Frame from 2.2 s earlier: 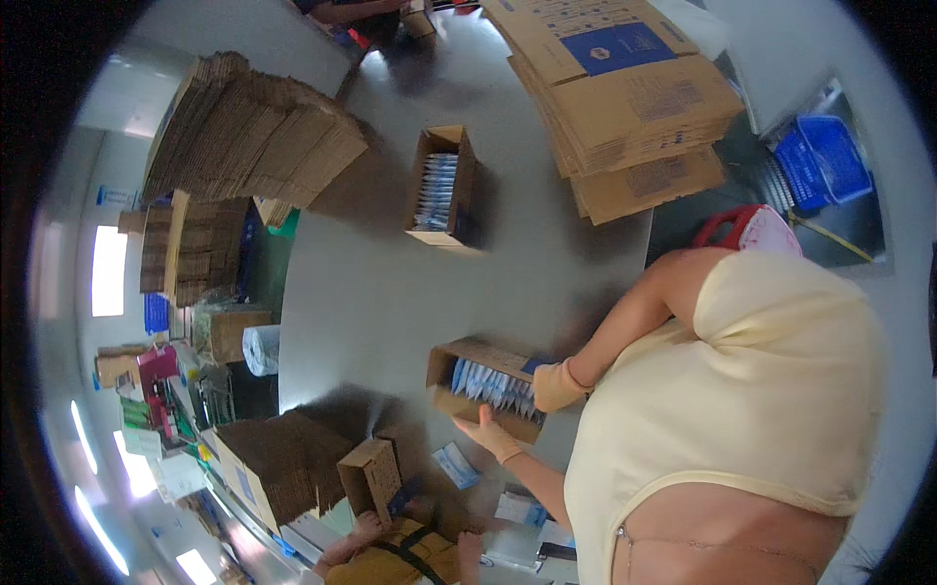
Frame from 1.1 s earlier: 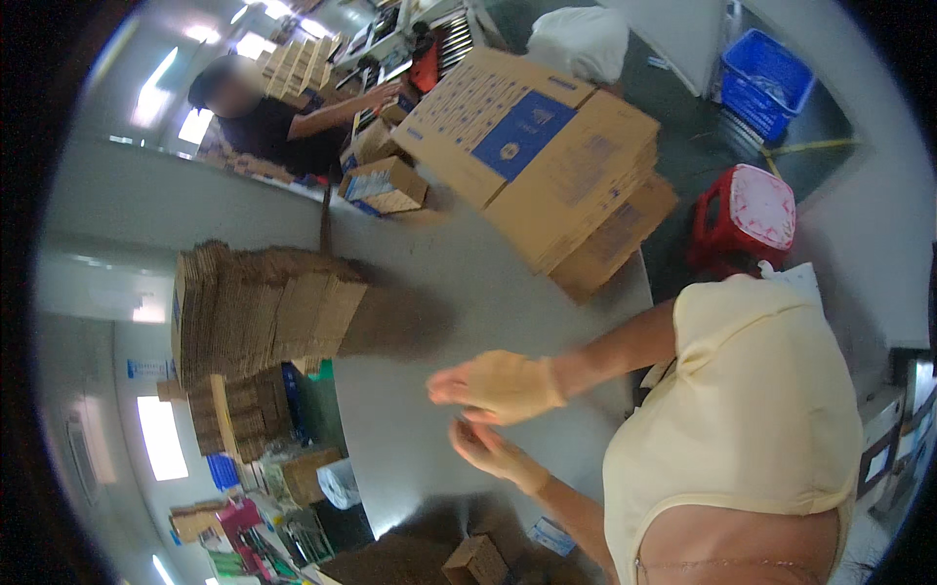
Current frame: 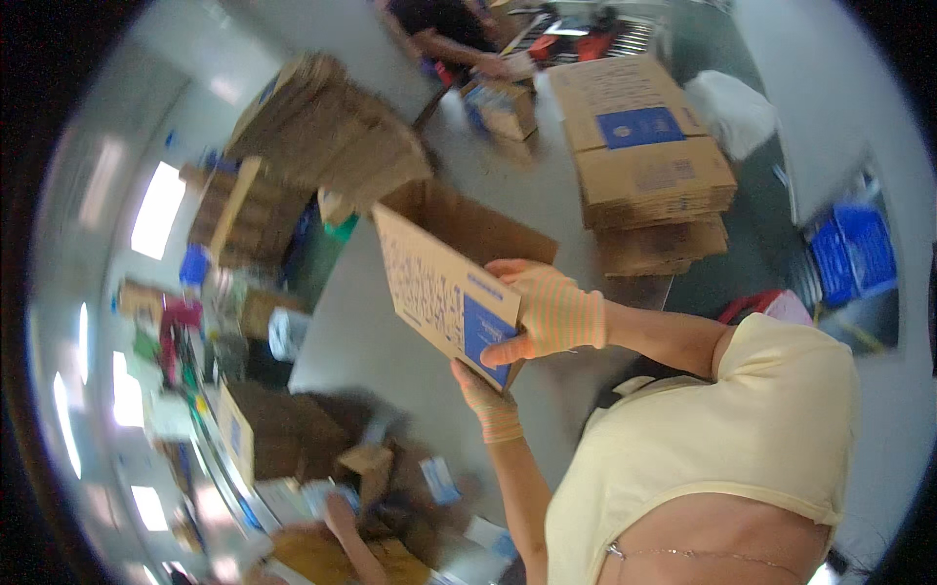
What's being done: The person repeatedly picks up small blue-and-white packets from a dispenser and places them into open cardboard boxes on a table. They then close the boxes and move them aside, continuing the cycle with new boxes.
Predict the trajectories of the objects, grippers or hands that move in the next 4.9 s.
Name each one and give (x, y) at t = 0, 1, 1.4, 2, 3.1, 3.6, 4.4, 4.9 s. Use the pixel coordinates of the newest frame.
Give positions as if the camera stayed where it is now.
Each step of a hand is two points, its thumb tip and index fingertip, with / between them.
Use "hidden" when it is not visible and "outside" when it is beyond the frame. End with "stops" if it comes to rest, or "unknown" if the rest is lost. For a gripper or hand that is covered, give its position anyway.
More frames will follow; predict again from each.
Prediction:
brown cardboard box with blue label: (461, 278) (482, 401) (531, 401) (513, 415) (513, 410) (498, 407) (518, 407) (526, 396)
bunch of blue-and-white packets: (439, 480) (439, 480) (439, 480) (439, 480) (439, 480) (439, 480) (439, 480) (480, 448)
left hand: (449, 359)/(464, 340) (495, 422)/(482, 427) (513, 428)/(513, 438) (531, 427)/(494, 456) (487, 427)/(472, 439) (509, 496)/(459, 537) (517, 476)/(502, 478) (498, 447)/(489, 449)
right hand: (492, 365)/(476, 304) (568, 374)/(535, 358) (591, 395)/(592, 394) (579, 412)/(580, 406) (579, 417)/(578, 409) (581, 415)/(581, 413) (579, 414)/(577, 411) (583, 410)/(579, 401)

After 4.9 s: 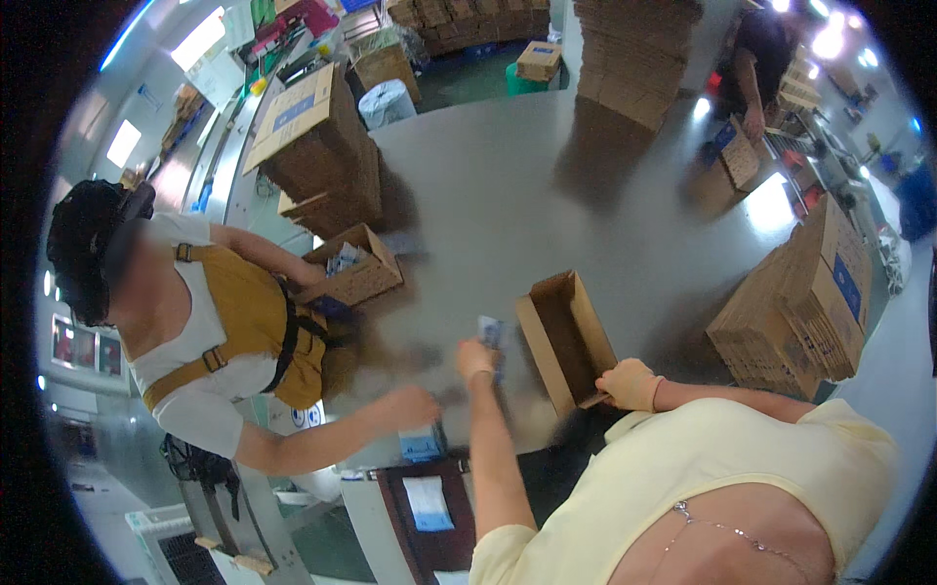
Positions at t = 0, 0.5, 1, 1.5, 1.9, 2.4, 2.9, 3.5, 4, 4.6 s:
brown cardboard box with blue label: (565, 342) (564, 337) (560, 332) (556, 328) (551, 327) (543, 324) (535, 327) (544, 322) (533, 315) (531, 322)
bunch of blue-and-white packets: (489, 342) (523, 447) (498, 482) outside (448, 565) (423, 417) (482, 372) (514, 352) (547, 331) (550, 359)
left hand: (494, 356)/(483, 350) (529, 460)/(513, 452) (510, 491)/(493, 487) outside (452, 565)/(433, 559) (429, 421)/(402, 416) (487, 390)/(473, 363) (510, 379)/(498, 360) (564, 356)/(540, 321) (559, 328)/(551, 326)
right hand: (609, 399)/(610, 390) (604, 397)/(605, 387) (596, 393)/(598, 380) (593, 387)/(596, 375) (584, 389)/(588, 377) (577, 389)/(579, 377) (578, 389)/(576, 381) (588, 379)/(584, 374) (575, 385)/(574, 383) (585, 393)/(580, 391)

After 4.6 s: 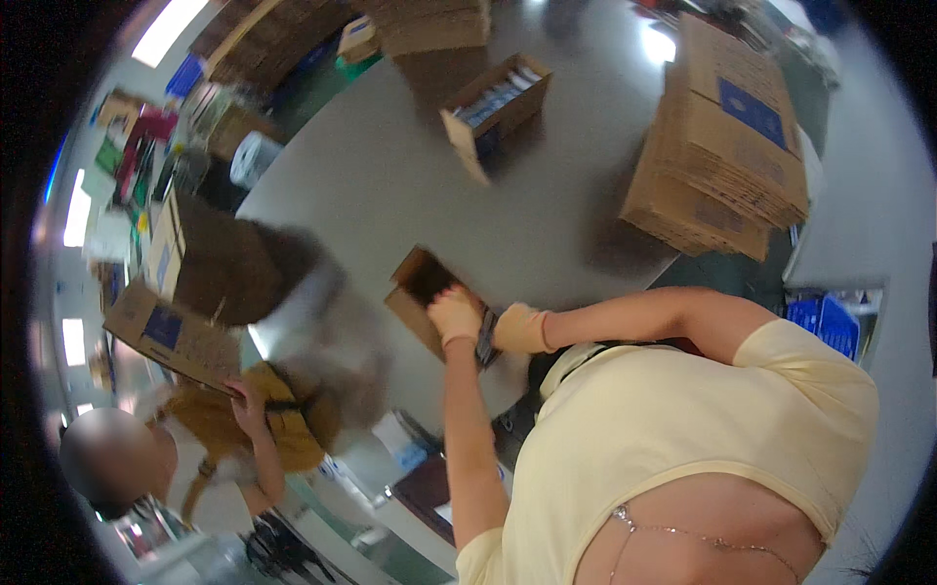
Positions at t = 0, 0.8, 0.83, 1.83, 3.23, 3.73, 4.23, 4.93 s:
brown cardboard box with blue label: (436, 303) (452, 310) (455, 306) (454, 299) (450, 299) (460, 286) (449, 295) (453, 126)
bunch of blue-and-white packets: hidden (401, 396) (409, 379) (466, 298) (462, 294) (462, 294) (462, 294) hidden
bunch of blue-and-white packets: hidden hidden hidden hidden (403, 428) (401, 310) (436, 271) hidden
left hand: (465, 294)/(459, 294) (418, 404)/(405, 400) (424, 389)/(408, 385) (460, 278)/(443, 258) (411, 429)/(402, 425) (419, 320)/(398, 312) (442, 292)/(404, 266) (436, 337)/(428, 329)
right hand: (520, 341)/(516, 340) (525, 333)/(521, 333) (527, 332)/(523, 331) (519, 339)/(511, 338) (516, 326)/(511, 326) (523, 330)/(514, 326) (512, 343)/(505, 339) (469, 177)/(477, 175)

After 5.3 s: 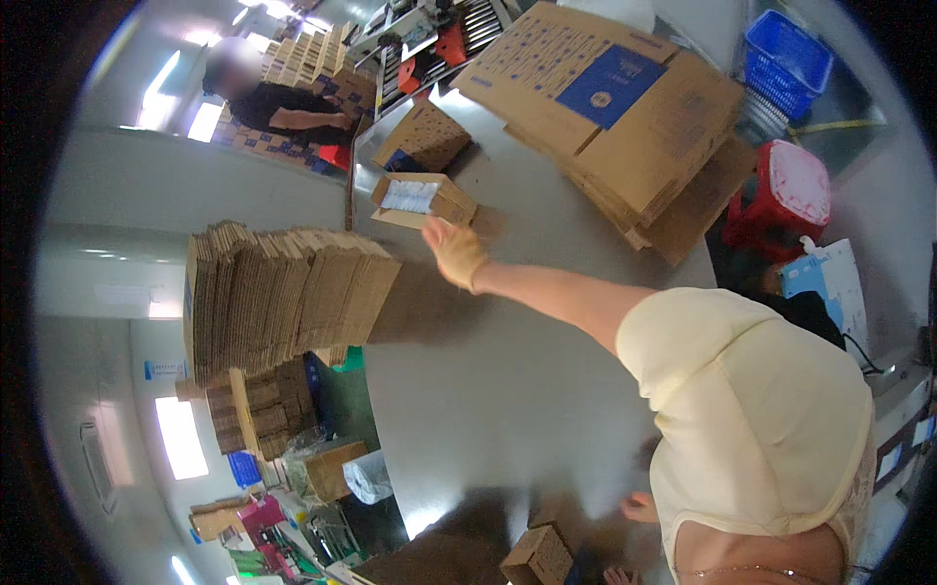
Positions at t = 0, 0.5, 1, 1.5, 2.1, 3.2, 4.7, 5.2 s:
brown cardboard box with blue label: (603, 95) (603, 95) (534, 137) (607, 454) (638, 456) (639, 450) (630, 443) (631, 445)
left hand: (610, 472)/(599, 474) (525, 184)/(489, 180) (484, 239)/(464, 240) (634, 504)/(629, 491) (657, 432)/(640, 444) (647, 467)/(646, 457) (738, 457)/(727, 461) (736, 459)/(727, 463)
right hand: (447, 263)/(436, 240) (633, 108)/(640, 64) (632, 145)/(631, 69) (659, 427)/(634, 430) (645, 409)/(621, 425) (686, 398)/(683, 395) (693, 406)/(687, 399) (692, 409)/(687, 401)

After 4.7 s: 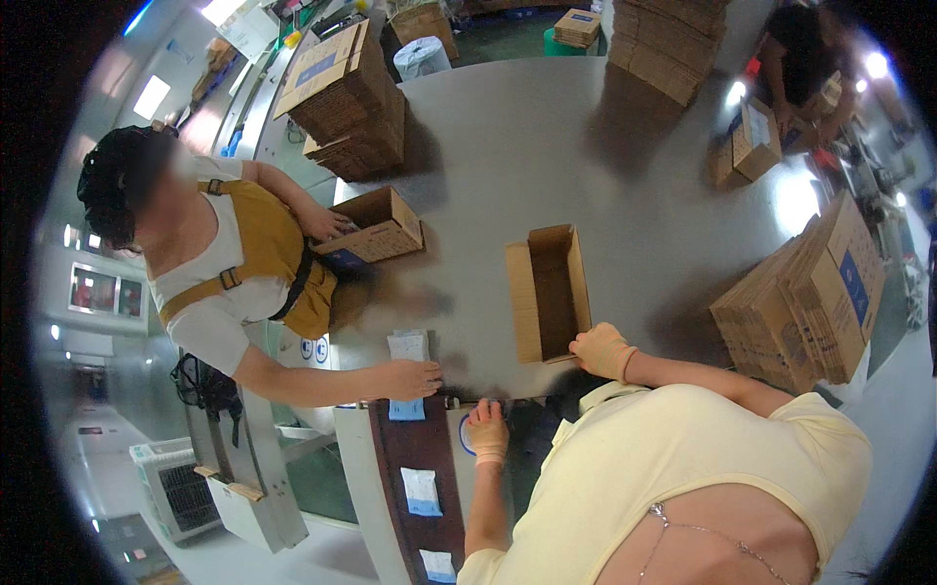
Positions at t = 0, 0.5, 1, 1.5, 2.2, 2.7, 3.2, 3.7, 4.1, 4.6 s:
brown cardboard box with blue label: (549, 294) (547, 294) (548, 293) (549, 293) (551, 293) (550, 293) (536, 295) (539, 296) (536, 295) (528, 298)
bunch of blue-and-white packets: hidden hidden hidden hidden hidden hidden hidden outside outside (413, 506)
left hand: (497, 417)/(495, 406) (497, 416)/(495, 406) (497, 417)/(496, 406) (497, 416)/(496, 408) (500, 418)/(497, 406) (499, 416)/(497, 406) (501, 414)/(498, 407) (502, 412)/(500, 403) (487, 423)/(483, 412) (421, 507)/(405, 505)

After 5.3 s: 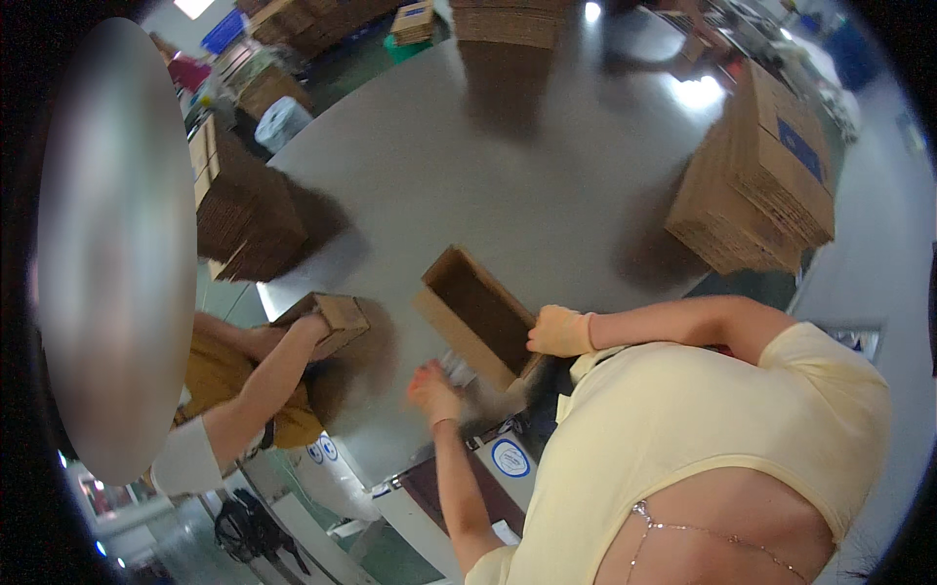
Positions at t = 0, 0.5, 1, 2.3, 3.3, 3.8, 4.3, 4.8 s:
bunch of blue-and-white packets: (455, 371) (464, 348) (515, 312) (512, 345) stops
bunch of blue-and-white packets: hidden hidden hidden (511, 549) (451, 353) (460, 314) (484, 321) (494, 310)
left hand: (459, 386)/(435, 369) (454, 366)/(429, 348) (492, 331)/(471, 322) (493, 535)/(477, 536) (457, 363)/(436, 354) (459, 333)/(427, 315) (472, 280)/(464, 289) (489, 413)/(473, 404)
right hand: (549, 346)/(545, 342) (534, 357)/(526, 354) (534, 354)/(529, 353) (552, 346)/(543, 345) (541, 354)/(537, 352) (534, 358)/(527, 356) (536, 355)/(529, 354) (544, 340)/(538, 340)

